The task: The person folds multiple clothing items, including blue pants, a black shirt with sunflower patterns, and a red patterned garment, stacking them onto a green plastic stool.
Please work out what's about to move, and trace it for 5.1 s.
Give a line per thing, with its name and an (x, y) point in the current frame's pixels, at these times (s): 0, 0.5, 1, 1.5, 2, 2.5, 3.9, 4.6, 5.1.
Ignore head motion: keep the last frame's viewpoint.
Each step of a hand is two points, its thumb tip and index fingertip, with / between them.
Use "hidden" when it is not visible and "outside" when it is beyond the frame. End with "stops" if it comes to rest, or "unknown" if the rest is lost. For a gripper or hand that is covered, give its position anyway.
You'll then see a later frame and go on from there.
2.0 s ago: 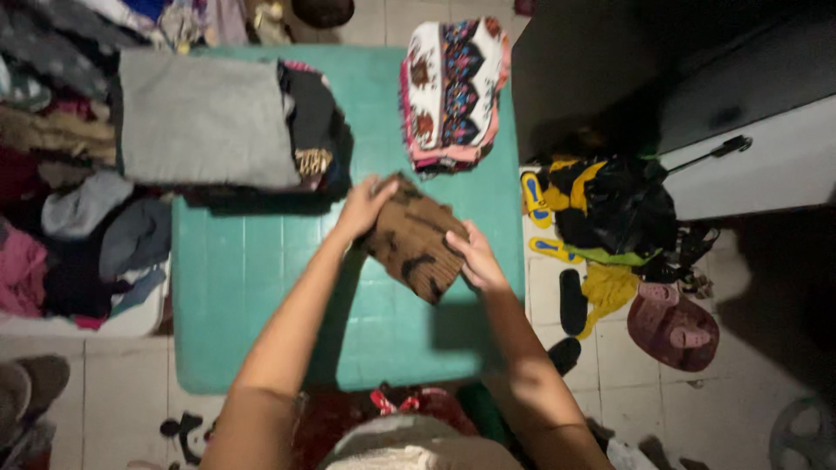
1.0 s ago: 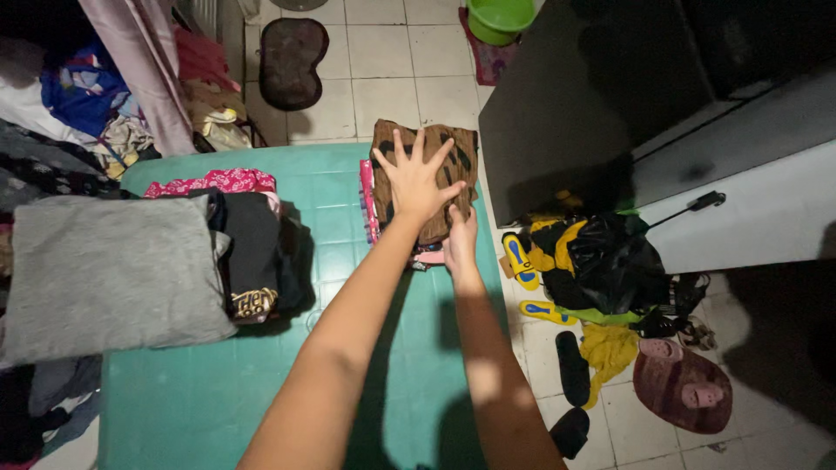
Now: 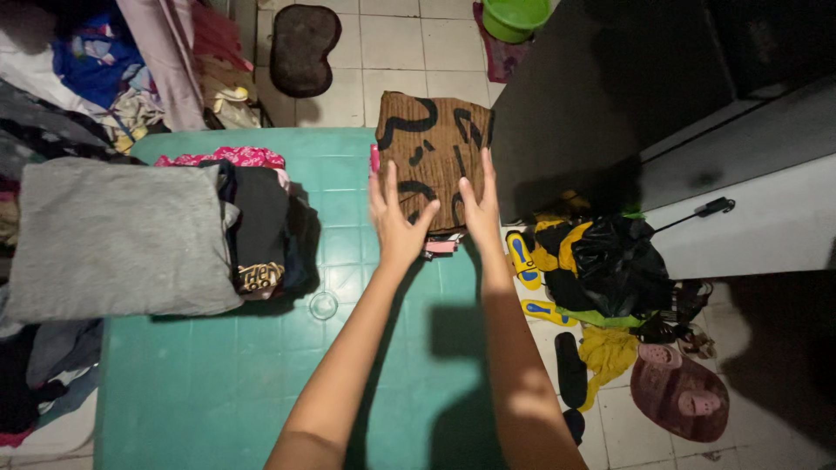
brown garment with black pattern: (434, 159) (438, 201) stops
blue shorts with pale lining: (6, 284) (6, 284) (6, 284) (6, 284) (6, 284) (6, 284) outside outside outside
left hand: (438, 203)/(388, 161) (421, 271)/(375, 236) (353, 456)/(355, 439) outside (61, 422)/(63, 415) outside outside outside outside
right hand: (463, 181)/(484, 150) (531, 220)/(546, 202) (379, 422)/(376, 415) (239, 452)/(242, 444) (64, 444)/(70, 446) outside outside outside outside

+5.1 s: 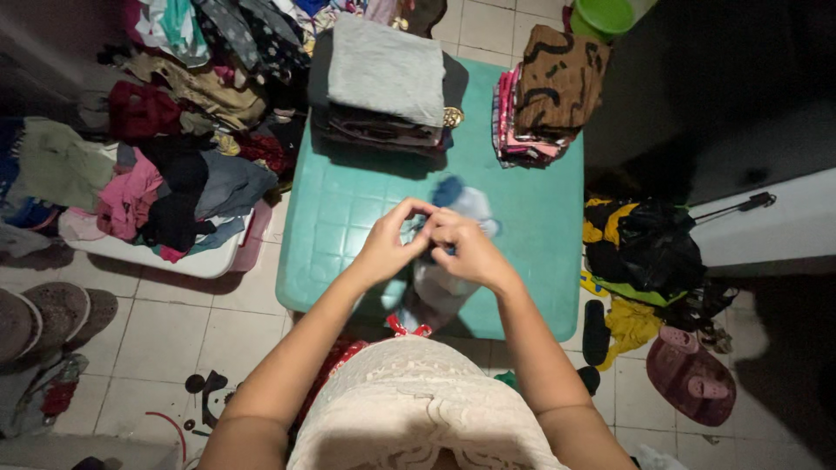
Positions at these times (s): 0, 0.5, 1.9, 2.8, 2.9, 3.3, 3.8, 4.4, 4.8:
blue shorts with pale lining: (448, 251) (457, 251) (429, 272) (404, 220) (409, 211) (431, 222) (419, 261) (426, 254) (441, 241)
left hand: (429, 237)/(428, 213) (372, 220)/(369, 210) (378, 238)/(379, 242) (350, 207)/(338, 187) (360, 208)/(342, 182) (365, 264)/(363, 246) (348, 238)/(351, 234) (307, 230)/(302, 219) (352, 199)/(338, 196)
right hand: (439, 251)/(440, 249) (552, 228)/(570, 237) (443, 292)/(435, 282) (485, 276)/(492, 254) (479, 259)/(494, 225) (490, 272)/(505, 247) (511, 286)/(510, 280) (555, 243)/(570, 249) (548, 207)/(554, 210)

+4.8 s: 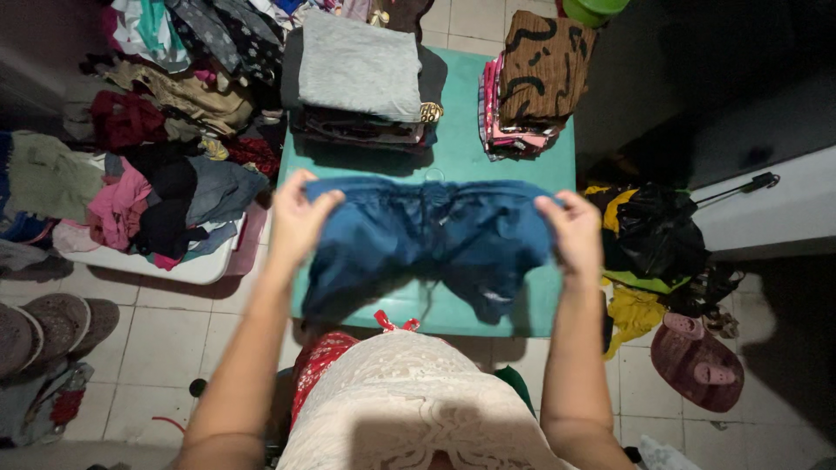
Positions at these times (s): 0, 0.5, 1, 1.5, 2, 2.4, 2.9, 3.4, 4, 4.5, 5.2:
blue shorts with pale lining: (431, 239) (438, 240) (482, 250) (453, 238) (471, 269) (490, 247) (457, 238) (494, 238) (417, 242) (418, 230) (413, 218)
left hand: (339, 197)/(325, 194) (435, 255)/(445, 215) (434, 263)/(441, 214) (418, 231)/(398, 204) (419, 253)/(425, 243) (480, 267)/(469, 241) (479, 241)/(463, 209) (446, 207)/(445, 185) (353, 239)/(331, 221) (358, 280)/(360, 257) (359, 233)/(338, 221)
right hand: (537, 203)/(543, 206) (451, 244)/(468, 222) (524, 237)/(530, 210) (515, 223)/(527, 201) (536, 231)/(548, 211) (498, 266)/(516, 210) (535, 234)/(536, 236) (497, 256)/(479, 248) (538, 235)/(524, 228) (475, 286)/(471, 270) (481, 234)/(491, 226)

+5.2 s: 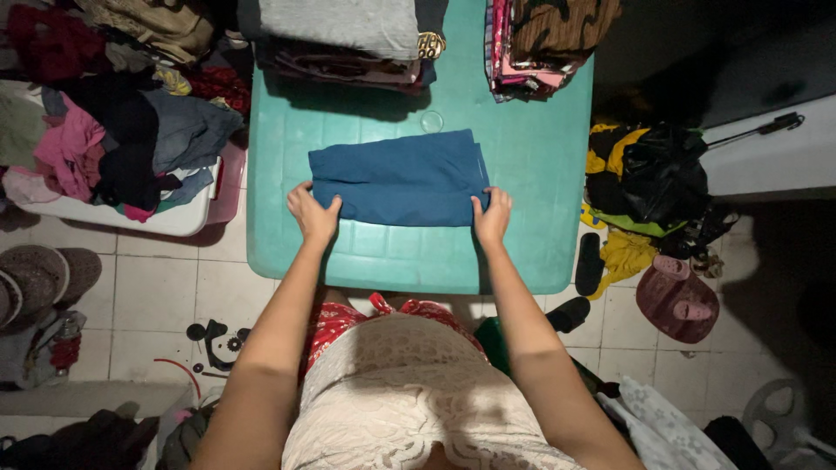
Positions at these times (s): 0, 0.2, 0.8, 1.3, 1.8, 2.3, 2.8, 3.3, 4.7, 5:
blue shorts with pale lining: (398, 180) (397, 179) (391, 179) (429, 171) (439, 174) (445, 179) (432, 186) (432, 208) (642, 20) (641, 19)
left hand: (337, 197)/(311, 183) (341, 197)/(312, 187) (336, 190)/(312, 180) (467, 217)/(469, 185) (421, 186)/(408, 170) (416, 149)/(413, 139) (406, 156)/(378, 150) (424, 211)/(429, 204) (577, 79)/(568, 53) (561, 74)/(541, 72)
right hand: (473, 198)/(486, 189) (474, 192)/(486, 175) (393, 182)/(392, 156) (468, 183)/(480, 168) (461, 193)/(497, 189) (417, 224)/(418, 209) (442, 211)/(458, 205) (458, 212)/(459, 215) (651, 39)/(687, 6) outside

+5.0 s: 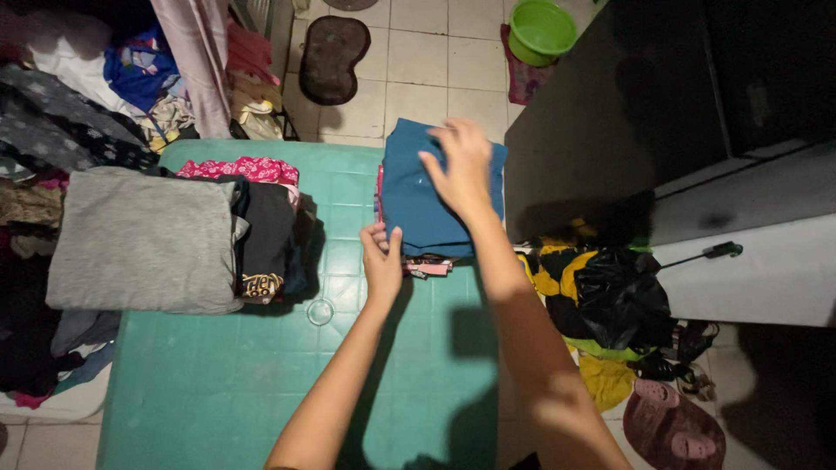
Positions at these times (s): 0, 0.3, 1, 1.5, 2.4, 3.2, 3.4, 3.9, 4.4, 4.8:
blue shorts with pale lining: (441, 189) (444, 190) (445, 182) (444, 178) (452, 167) stops
black sunflower-print garment: (71, 237) (71, 237) (71, 237) (71, 237) (71, 237) (71, 237) (71, 237) (104, 242) outside outside
left hand: (399, 230)/(384, 225) (397, 238)/(393, 239) (453, 221)/(428, 171) (445, 215)/(424, 175) (275, 398)/(275, 396) (89, 352)/(81, 338) (88, 342)/(72, 326) (98, 366)/(101, 357) (97, 380)/(113, 371) outside/(28, 376)
right hand: (427, 157)/(436, 136) (412, 133)/(417, 131) (455, 178)/(476, 140) (477, 167)/(497, 134) (293, 365)/(297, 365) (99, 298)/(98, 288) (105, 273)/(108, 266) (123, 241)/(132, 245) (47, 289)/(57, 297) outside

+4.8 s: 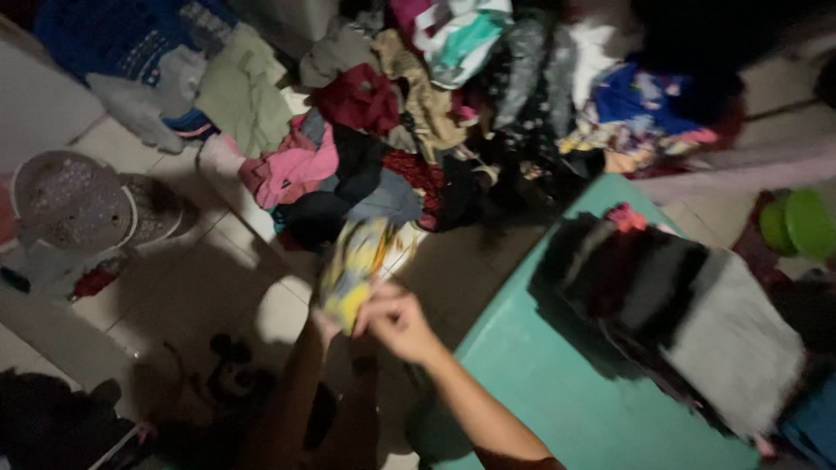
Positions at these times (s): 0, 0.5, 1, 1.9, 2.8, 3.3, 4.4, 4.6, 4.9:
black sunflower-print garment: (355, 272) (508, 386) outside outside outside outside outside outside outside
left hand: (333, 266)/(363, 269) (486, 422)/(501, 412) outside outside outside outside outside outside outside
right hand: (372, 317)/(361, 325) (549, 431)/(524, 393) outside outside outside outside outside outside outside

